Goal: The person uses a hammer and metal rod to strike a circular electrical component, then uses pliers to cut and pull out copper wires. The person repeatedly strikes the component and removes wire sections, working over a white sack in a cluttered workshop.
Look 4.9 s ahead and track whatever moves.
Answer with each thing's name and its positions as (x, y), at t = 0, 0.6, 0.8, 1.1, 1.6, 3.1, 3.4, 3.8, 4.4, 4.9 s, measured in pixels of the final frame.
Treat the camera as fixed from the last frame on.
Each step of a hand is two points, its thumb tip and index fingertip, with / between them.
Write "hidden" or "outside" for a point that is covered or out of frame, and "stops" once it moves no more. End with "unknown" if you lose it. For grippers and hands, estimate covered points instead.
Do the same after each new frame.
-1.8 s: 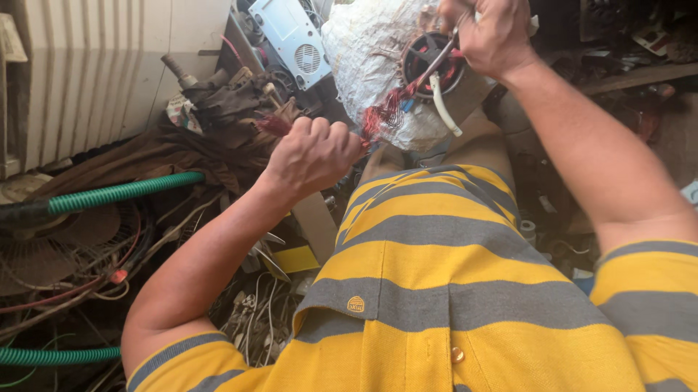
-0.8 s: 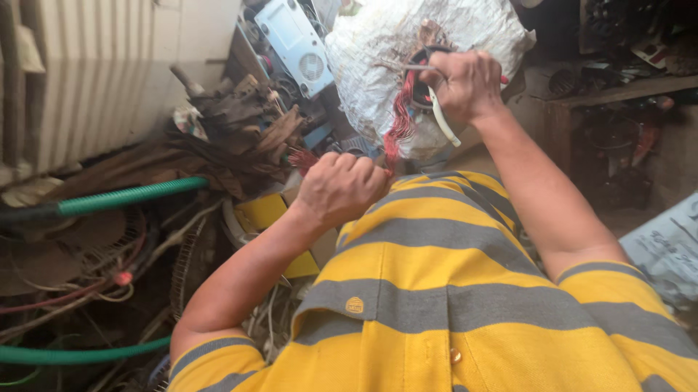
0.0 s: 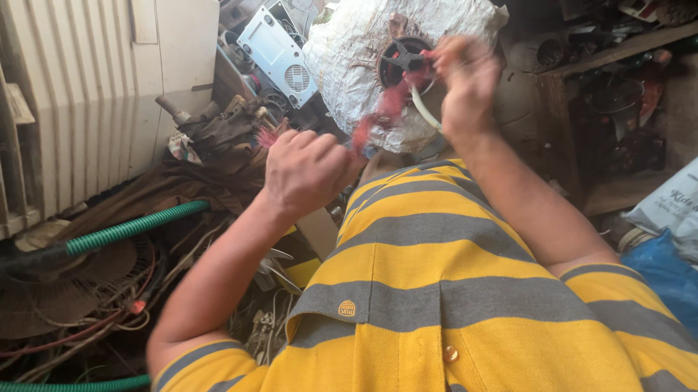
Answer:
bundle of reddish copper wire: (365, 128) (333, 86) (346, 96) (357, 97) (363, 97) (320, 85) (323, 83) (334, 83) (318, 93) (336, 34)
pliers with red and white handles: (417, 78) (417, 78) (411, 67) (436, 83) (390, 106) (424, 86) stops
left hand: (353, 157)/(330, 168) (293, 111)/(296, 136) (305, 121)/(306, 145) (319, 123)/(319, 146) (335, 120)/(334, 142) (269, 121)/(274, 151) (261, 119)/(267, 149) (263, 119)/(264, 150) (272, 101)/(272, 135) (344, 81)/(339, 38)
right hand: (460, 37)/(459, 49) (418, 98)/(435, 71) (437, 103)/(441, 74) (468, 115)/(465, 103) (419, 102)/(425, 103) (357, 42)/(366, 49) (359, 51)/(359, 49) (376, 72)/(383, 59) (341, 111)/(325, 47) (366, 30)/(373, 35)

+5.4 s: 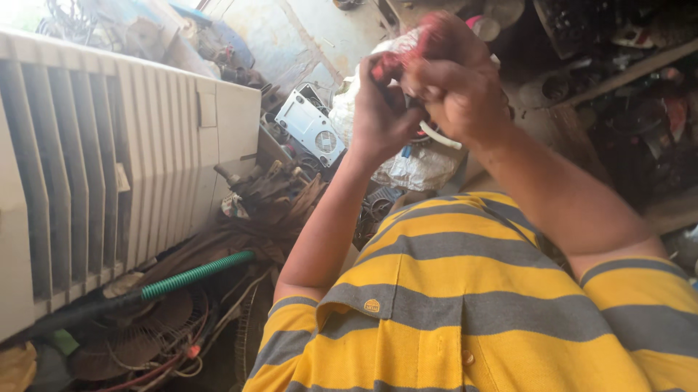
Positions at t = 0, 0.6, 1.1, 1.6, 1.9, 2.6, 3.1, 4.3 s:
bundle of reddish copper wire: (401, 60) (445, 97) (440, 52) (439, 31) (470, 5) (462, 72) (459, 117) (527, 152)
left hand: (415, 104)/(389, 60) (440, 123)/(443, 89) (428, 71)/(442, 80) (427, 50)/(436, 55) (457, 21)/(467, 15) (458, 80)/(458, 68) (458, 124)/(470, 114) (465, 139)/(492, 160)
right hand: (424, 70)/(426, 52) (443, 17)/(440, 56) outside/(416, 4) (556, 138)/(549, 139) (454, 133)/(449, 133) (517, 78)/(505, 90) (485, 108)/(484, 112) (508, 179)/(509, 166)

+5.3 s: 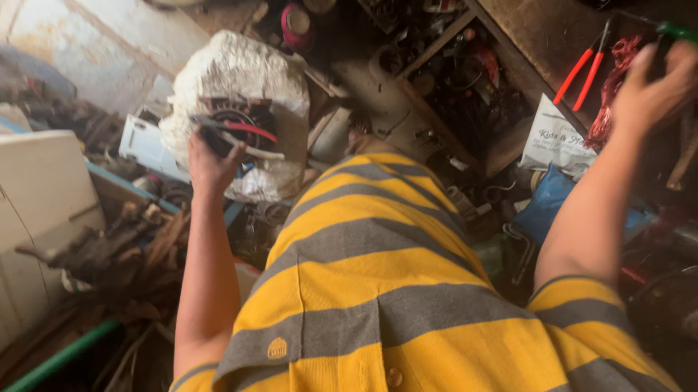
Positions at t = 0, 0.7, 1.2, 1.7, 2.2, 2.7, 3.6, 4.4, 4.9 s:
pliers with red and white handles: (234, 133) (234, 133) (234, 133) (240, 135) (289, 134) (324, 118) (320, 126) (352, 88) hidden
left hand: (244, 144)/(202, 123) (234, 147)/(189, 129) (238, 137)/(222, 142) (252, 134)/(254, 138) (250, 141)/(232, 134) (264, 138)/(249, 132) (256, 142)/(242, 139) (280, 155)/(238, 133) (273, 149)/(254, 130)

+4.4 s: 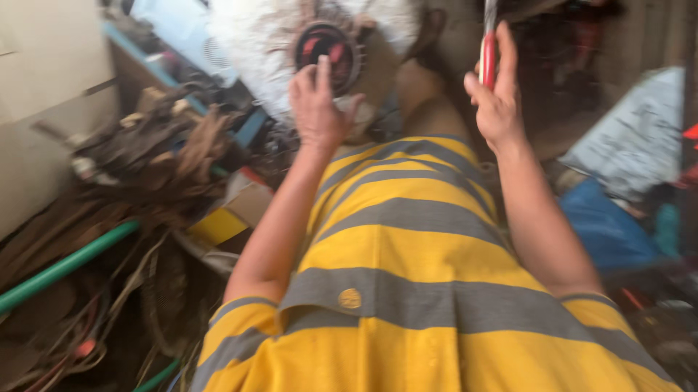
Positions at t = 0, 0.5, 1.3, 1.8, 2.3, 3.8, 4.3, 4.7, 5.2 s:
round finned motor stator: (326, 56) (326, 56) (326, 56) (348, 53) (352, 54) (352, 58) (378, 54) (380, 64) (360, 53)
left hand: (359, 96)/(322, 56) (350, 84)/(336, 55) (301, 78)/(293, 69) (314, 90)/(310, 86) (313, 87)/(310, 84) (345, 79)/(313, 65) (395, 92)/(343, 78) (387, 97)/(344, 78) (355, 45)/(365, 17)

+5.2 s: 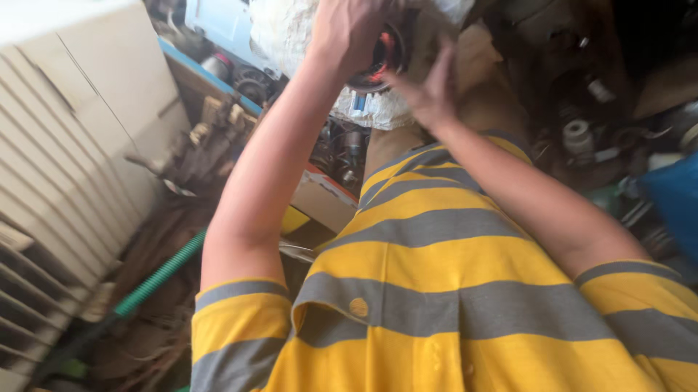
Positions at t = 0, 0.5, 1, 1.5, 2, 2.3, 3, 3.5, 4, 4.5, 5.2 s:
round finned motor stator: (373, 52) (363, 54) (375, 49) (371, 39) (371, 29) (371, 27) (381, 21) (373, 28) (367, 20) (369, 26) (372, 27)
left hand: (371, 39)/(377, 7) (379, 56)/(367, 26) (383, 58)/(387, 67) (391, 65)/(362, 33) (395, 52)/(366, 23) (390, 39)/(371, 15) (406, 36)/(384, 3) (392, 37)/(368, 13) (377, 29)/outside (370, 34)/(352, 12) (374, 54)/(353, 16)
right hand: (374, 74)/(428, 20) (370, 56)/(392, 18) (372, 64)/(356, 55) (434, 15)/outside (404, 39)/(392, 26) (390, 27)/(380, 10) (493, 84)/(506, 60) (603, 130)/(625, 116) outside outside outside

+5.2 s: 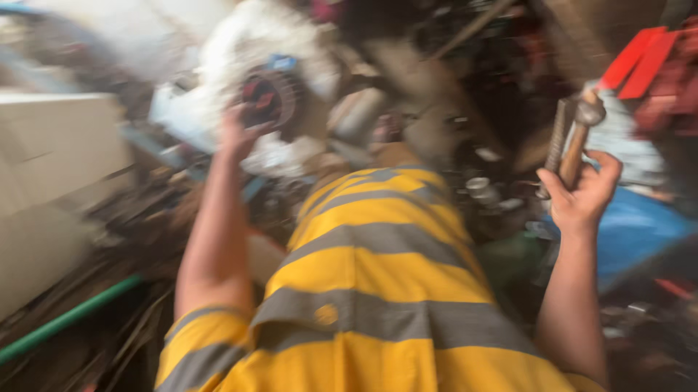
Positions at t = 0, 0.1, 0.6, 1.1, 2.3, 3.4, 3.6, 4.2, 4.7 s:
wooden-handled hammer: (579, 136) (495, 120) (322, 121) (354, 109) (438, 209) (357, 157) (422, 217) (356, 134) (425, 162)
flat-tipped metal rod chisel: (555, 147) (475, 133) (307, 119) (319, 127) (325, 133) (322, 119) (323, 116) (318, 112) (383, 174)
left hand: (280, 122)/(261, 97) (282, 121)/(263, 93) (328, 128)/(334, 131) (329, 119)/(341, 121) (332, 128)/(341, 121) (327, 119)/(338, 108) (326, 118)/(335, 107) (333, 120)/(338, 101) (371, 171)/(370, 159)
right hand: (544, 174)/(587, 158) (473, 162)/(510, 143) (334, 155)/(354, 125) (340, 152)/(362, 117) (408, 228)/(402, 201) (357, 172)/(367, 178) (387, 200)/(390, 205) (365, 158)/(369, 174) (403, 185)/(408, 181)

